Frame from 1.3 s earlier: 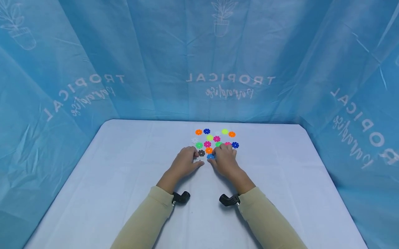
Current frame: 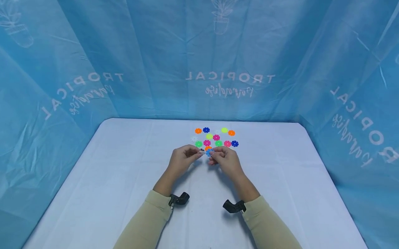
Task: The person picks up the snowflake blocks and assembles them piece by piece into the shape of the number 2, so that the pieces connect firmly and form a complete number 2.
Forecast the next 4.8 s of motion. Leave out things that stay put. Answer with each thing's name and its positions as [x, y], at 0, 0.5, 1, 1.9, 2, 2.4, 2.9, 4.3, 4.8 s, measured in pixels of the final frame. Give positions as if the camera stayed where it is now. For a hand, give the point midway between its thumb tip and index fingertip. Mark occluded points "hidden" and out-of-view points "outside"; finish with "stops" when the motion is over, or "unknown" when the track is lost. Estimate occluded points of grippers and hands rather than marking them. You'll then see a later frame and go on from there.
right hand: [206, 151] [206, 151] [205, 153] [204, 152] [205, 152] [220, 147] [213, 157] [209, 151] [208, 152]

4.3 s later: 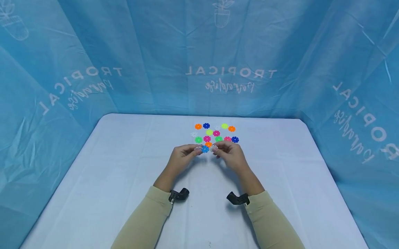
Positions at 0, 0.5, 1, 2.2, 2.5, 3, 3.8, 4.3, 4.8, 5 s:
white snowflake block: [213, 148] [212, 149] [210, 150] [207, 151] [206, 152] [204, 152] [204, 153] [204, 153] [204, 152] [204, 149]
neon yellow snowflake block: [230, 145] [230, 145] [230, 145] [230, 145] [230, 145] [230, 145] [228, 149] [227, 152] [221, 150] [216, 151]
right hand: [209, 148] [208, 148] [207, 151] [203, 152] [208, 148] [223, 145] [223, 149] [222, 152] [216, 148] [212, 147]

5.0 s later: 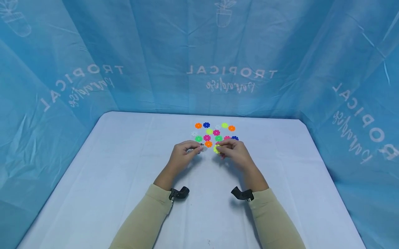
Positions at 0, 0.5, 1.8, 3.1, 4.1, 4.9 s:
neon yellow snowflake block: [216, 149] [211, 149] [209, 151] [205, 149] stops
dark blue snowflake block: [234, 138] [234, 138] [234, 138] [234, 139] [228, 140] [214, 147]
right hand: [212, 146] [208, 145] [206, 148] [231, 138] [226, 138] [210, 144]

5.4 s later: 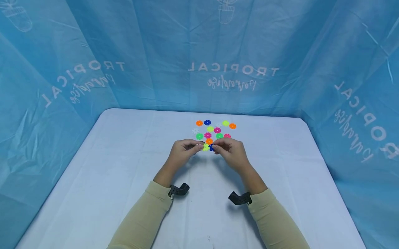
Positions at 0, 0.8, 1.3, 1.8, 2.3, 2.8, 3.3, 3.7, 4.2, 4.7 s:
white snowflake block: hidden hidden [188, 167] [187, 166] [187, 166] [189, 167] [189, 166] [192, 165] [193, 161] [194, 158]
neon yellow snowflake block: [206, 147] [205, 151] [202, 152] [199, 153] [198, 153] [200, 154] [200, 153] [201, 150] hidden hidden
dark blue snowflake block: [212, 147] [210, 151] [207, 154] [205, 149] [205, 149] [207, 150] [206, 149] [206, 147] stops
bright pink snowflake block: [227, 136] [227, 136] [227, 136] [227, 136] [227, 137] [226, 138] [221, 141] [215, 148] [213, 148] [212, 146]
left hand: [199, 145] [200, 148] [203, 153] [199, 149] [199, 149] [200, 150] [200, 148] [200, 146] stops
right hand: [208, 146] [207, 148] [204, 151] [227, 137] [223, 136] [223, 138] [217, 138] [212, 143] stops

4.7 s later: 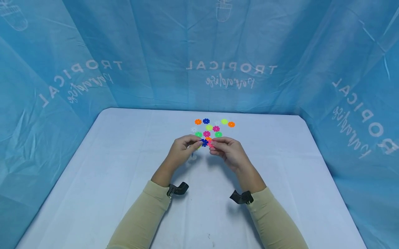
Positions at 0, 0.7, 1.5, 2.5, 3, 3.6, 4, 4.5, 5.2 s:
white snowflake block: [193, 157] [192, 161] [192, 166] [194, 165] [195, 165] [194, 166] [190, 167] [184, 166] [185, 165]
dark blue snowflake block: [204, 142] [205, 145] hidden [200, 146] [200, 145] [200, 146] [199, 148] stops
bright pink snowflake block: [211, 145] [210, 147] [207, 146] [205, 142] [205, 141] [206, 142] [205, 145] stops
magenta snowflake block: [218, 140] [218, 140] [218, 140] [218, 141] [215, 140] [212, 142] [211, 146] stops

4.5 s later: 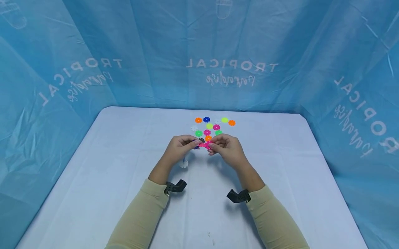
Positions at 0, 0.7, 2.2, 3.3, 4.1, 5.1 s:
white snowflake block: [184, 165] [185, 164] [186, 168] [191, 173] stops
light blue snowflake block: [184, 160] hidden [186, 161] [188, 167] stops
dark blue snowflake block: [196, 147] [196, 147] [194, 149] [190, 151] stops
bright pink snowflake block: [202, 145] [202, 144] [200, 147] [195, 147] stops
magenta snowflake block: [208, 145] [208, 145] [205, 147] [200, 143] stops

